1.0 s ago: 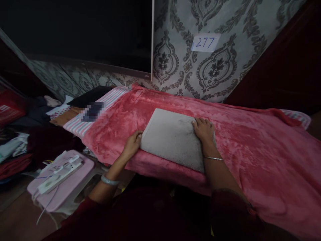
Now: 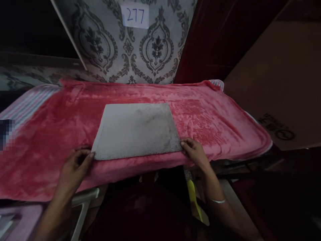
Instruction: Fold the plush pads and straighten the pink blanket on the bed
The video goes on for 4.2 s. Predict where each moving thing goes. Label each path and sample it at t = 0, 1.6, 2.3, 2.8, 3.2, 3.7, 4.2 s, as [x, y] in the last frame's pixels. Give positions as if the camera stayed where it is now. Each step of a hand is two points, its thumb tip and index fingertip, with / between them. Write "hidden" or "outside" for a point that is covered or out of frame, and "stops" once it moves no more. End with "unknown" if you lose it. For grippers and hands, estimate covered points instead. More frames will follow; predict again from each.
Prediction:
grey plush pad: [137, 131] [137, 130] [136, 131] [141, 133] stops
left hand: [94, 153]/[92, 155] [99, 152]/[97, 155] [94, 148]/[94, 155] [108, 112]/[102, 116] [109, 105]/[104, 110] stops
right hand: [180, 143]/[180, 144] [176, 148]/[180, 149] [177, 143]/[182, 149] [167, 112]/[173, 117] [165, 107]/[167, 112] stops

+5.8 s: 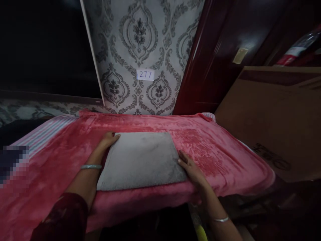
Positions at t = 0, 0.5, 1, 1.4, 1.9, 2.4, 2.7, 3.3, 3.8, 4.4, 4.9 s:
grey plush pad: [142, 159] [144, 159] [146, 156] [146, 160] [148, 162] [151, 162] [151, 162] [150, 160] [148, 161] [145, 147] [144, 148]
right hand: [177, 159]/[177, 149] [174, 156]/[173, 157] [173, 145]/[171, 141] [163, 127]/[159, 124] [168, 139]/[169, 133] [175, 162]/[173, 158] [174, 166]/[172, 160] [172, 154]/[169, 154] [168, 148]/[165, 139] [166, 145]/[165, 138] [160, 175]/[158, 166]

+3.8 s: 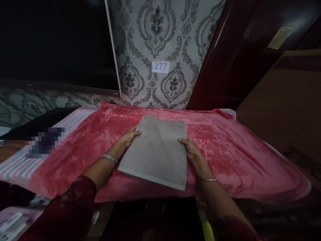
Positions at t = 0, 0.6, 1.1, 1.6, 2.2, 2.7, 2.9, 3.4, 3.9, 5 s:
grey plush pad: [158, 150] [156, 137] stops
left hand: [144, 133]/[144, 127] [137, 137]/[138, 134] [132, 163]/[134, 150] [137, 157]/[141, 152] [142, 158]/[145, 157] [139, 158]/[143, 159] [140, 158]/[143, 159] [141, 160]/[144, 160] [143, 158]/[148, 156] [161, 155]/[162, 156]
right hand: [178, 140]/[176, 131] [176, 137]/[176, 131] [168, 163]/[167, 155] [170, 155]/[166, 156] [176, 158]/[170, 160] [171, 159]/[168, 161] [171, 160]/[168, 161] [171, 159]/[169, 162] [171, 160]/[169, 162] [175, 159]/[173, 156]

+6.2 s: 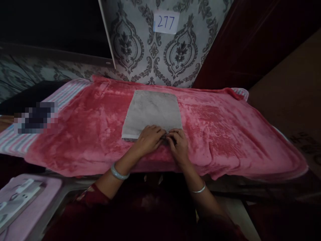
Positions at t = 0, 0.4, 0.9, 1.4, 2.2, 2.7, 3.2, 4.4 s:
grey plush pad: [153, 114] [154, 114] [154, 114] [154, 114] [154, 116] [152, 117] [153, 118] [153, 124]
left hand: [163, 139]/[164, 136] [166, 136]/[165, 137] [166, 136]/[165, 137] [160, 142]/[166, 140] [134, 140]/[136, 132] [128, 111]/[128, 109] [132, 107]/[135, 104] [134, 116]/[127, 105]
right hand: [168, 136]/[166, 137] [183, 138]/[181, 138] [176, 139]/[173, 139] [179, 142]/[177, 144] [176, 141]/[172, 133] [178, 115]/[178, 110] [173, 112]/[173, 107] [175, 120]/[178, 107]

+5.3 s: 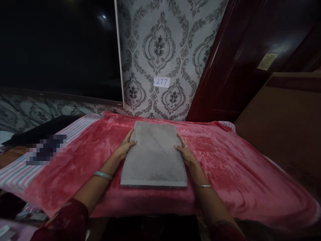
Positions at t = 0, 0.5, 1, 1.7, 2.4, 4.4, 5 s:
grey plush pad: [155, 153] [154, 154] [155, 155] [155, 157] [155, 157] [152, 151] [172, 143]
left hand: [138, 142]/[133, 129] [138, 144]/[135, 135] [138, 144]/[135, 135] [138, 144]/[135, 136] [137, 143]/[134, 136] [135, 143]/[131, 137] unknown
right hand: [174, 146]/[176, 133] [174, 147]/[175, 138] [174, 147]/[175, 138] [174, 148]/[175, 140] [174, 148]/[175, 141] [176, 144]/[174, 135] [187, 141]/[191, 130]

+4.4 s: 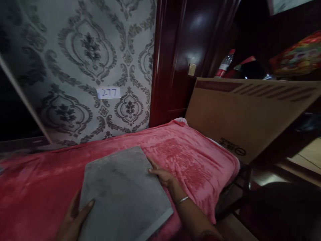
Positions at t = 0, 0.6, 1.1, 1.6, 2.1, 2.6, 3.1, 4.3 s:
grey plush pad: [122, 194] [146, 178] outside outside outside outside outside outside
right hand: [149, 173]/[143, 157] [162, 168]/[160, 148] unknown

